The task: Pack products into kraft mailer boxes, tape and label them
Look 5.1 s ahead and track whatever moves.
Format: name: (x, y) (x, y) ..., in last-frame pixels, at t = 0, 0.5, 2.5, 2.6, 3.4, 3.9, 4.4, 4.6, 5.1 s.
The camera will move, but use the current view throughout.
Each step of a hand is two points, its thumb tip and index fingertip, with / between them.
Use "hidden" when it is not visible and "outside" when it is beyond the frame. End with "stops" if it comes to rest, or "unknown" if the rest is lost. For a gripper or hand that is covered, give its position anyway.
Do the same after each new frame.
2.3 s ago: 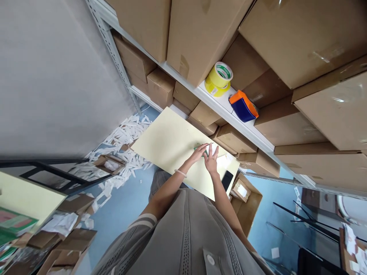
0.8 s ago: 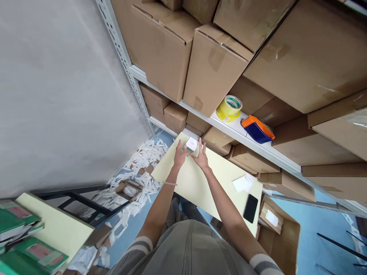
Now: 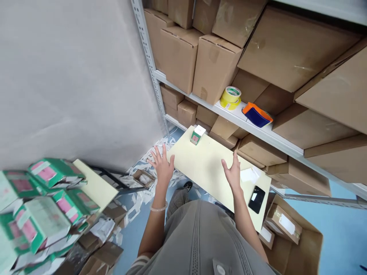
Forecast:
kraft mailer box with white labels: hidden hidden hidden hidden hidden hidden outside outside (199, 217)
left hand: (173, 156)/(163, 146) (127, 241)/(105, 236) outside unknown
right hand: (223, 161)/(235, 151) (210, 191)/(215, 175) outside outside unknown

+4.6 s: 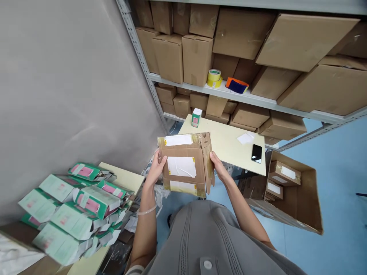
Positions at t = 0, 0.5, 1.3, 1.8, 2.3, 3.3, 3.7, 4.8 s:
kraft mailer box with white labels: (185, 163) (205, 147) (216, 133) (221, 128) stops
left hand: (165, 155)/(162, 147) (194, 138)/(190, 132) (204, 134)/(205, 124) (209, 131)/(211, 125) (209, 130)/(210, 128) (209, 126)/(203, 122) (212, 123)/(210, 118) (220, 131)/(222, 122)
right hand: (210, 152)/(204, 151) (228, 140)/(221, 141) (232, 132)/(228, 134) (237, 131)/(236, 131) (230, 135)/(228, 135) (230, 127)/(234, 121) (228, 130)/(233, 125) (226, 131)/(231, 127)

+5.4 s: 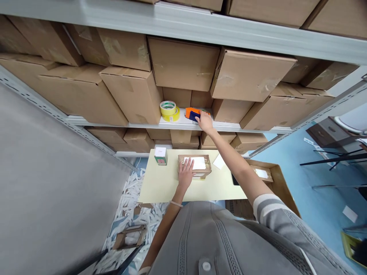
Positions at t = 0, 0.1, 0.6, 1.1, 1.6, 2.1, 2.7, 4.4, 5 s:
kraft mailer box with white labels: (194, 165) (194, 165) (194, 165) (194, 168) (194, 169) (194, 169) (193, 170) (205, 158) (187, 171)
orange and blue tape dispenser: (196, 115) (196, 115) (202, 146) (203, 159) (204, 158) (194, 159) (192, 160) (203, 164) (211, 162)
right hand: (197, 117)/(199, 113) (196, 117)/(199, 114) (207, 135)/(209, 146) (207, 149)/(208, 158) (208, 151)/(209, 160) (198, 151)/(201, 161) (196, 153)/(199, 160) (207, 155)/(208, 164) (211, 151)/(217, 160)

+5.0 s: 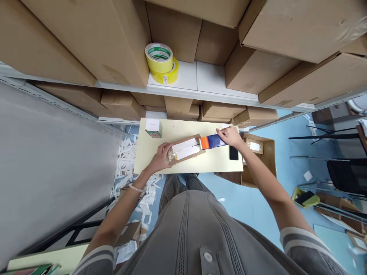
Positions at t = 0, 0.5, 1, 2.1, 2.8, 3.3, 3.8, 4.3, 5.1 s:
kraft mailer box with white labels: (185, 150) (185, 151) (174, 155) (178, 153) (203, 144) (215, 142) (220, 141) (219, 140) (217, 140)
orange and blue tape dispenser: (214, 141) (212, 141) (198, 146) (199, 75) (203, 75) stops
left hand: (170, 165)/(172, 144) (169, 165)/(172, 144) (160, 168)/(162, 148) (168, 165)/(167, 148) (193, 157)/(191, 137) (222, 145)/(218, 135) (220, 146)/(216, 135) (217, 148)/(217, 135) (217, 148)/(216, 135)
right hand: (217, 131)/(222, 140) (210, 132)/(215, 137) (200, 137)/(203, 139) (199, 79)/(206, 76) (214, 154)/(214, 146) (235, 159)/(235, 154) (231, 151)/(237, 147) (231, 150)/(236, 147) (238, 154)/(241, 152)

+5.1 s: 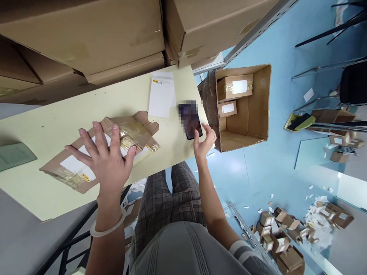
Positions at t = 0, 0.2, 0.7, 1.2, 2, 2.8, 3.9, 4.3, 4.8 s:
kraft mailer box with white labels: (102, 153) (101, 152) (99, 151) (98, 152) (97, 153) (92, 151) (92, 195) (2, 242) (36, 219)
left hand: (138, 149)/(116, 126) (140, 149)/(116, 126) (140, 149)/(116, 126) (141, 150)/(116, 127) (145, 153)/(116, 126) (32, 164)/(45, 151) outside/(70, 180) outside (25, 233)/outside
right hand: (198, 132)/(204, 124) (199, 137)/(199, 129) (200, 132)/(199, 122) (200, 134)/(199, 127) (164, 155)/(163, 153) (86, 123)/(99, 104) (99, 175)/(121, 157) (86, 230)/(92, 196) (48, 225)/(83, 183)

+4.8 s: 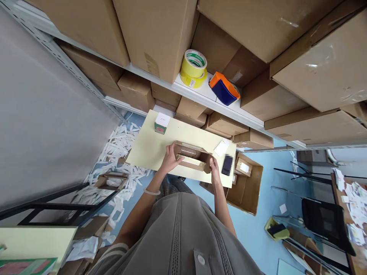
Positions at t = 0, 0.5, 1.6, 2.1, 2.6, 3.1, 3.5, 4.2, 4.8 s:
kraft mailer box with white labels: (192, 157) (190, 157) (189, 159) (192, 162) (190, 160) (191, 157) (190, 159) (158, 200) hidden
left hand: (183, 159)/(176, 143) (172, 152)/(170, 143) (169, 154)/(166, 147) (181, 157)/(186, 149) (179, 160)/(179, 147) (184, 157)/(185, 146) (184, 158)/(186, 147) (144, 216)/(133, 205) unknown
right hand: (211, 159)/(209, 156) (202, 162)/(205, 159) (193, 176)/(190, 171) (185, 173)/(187, 170) (189, 165)/(196, 154) (203, 162)/(211, 153) (203, 164)/(208, 158) (169, 184)/(170, 172) outside

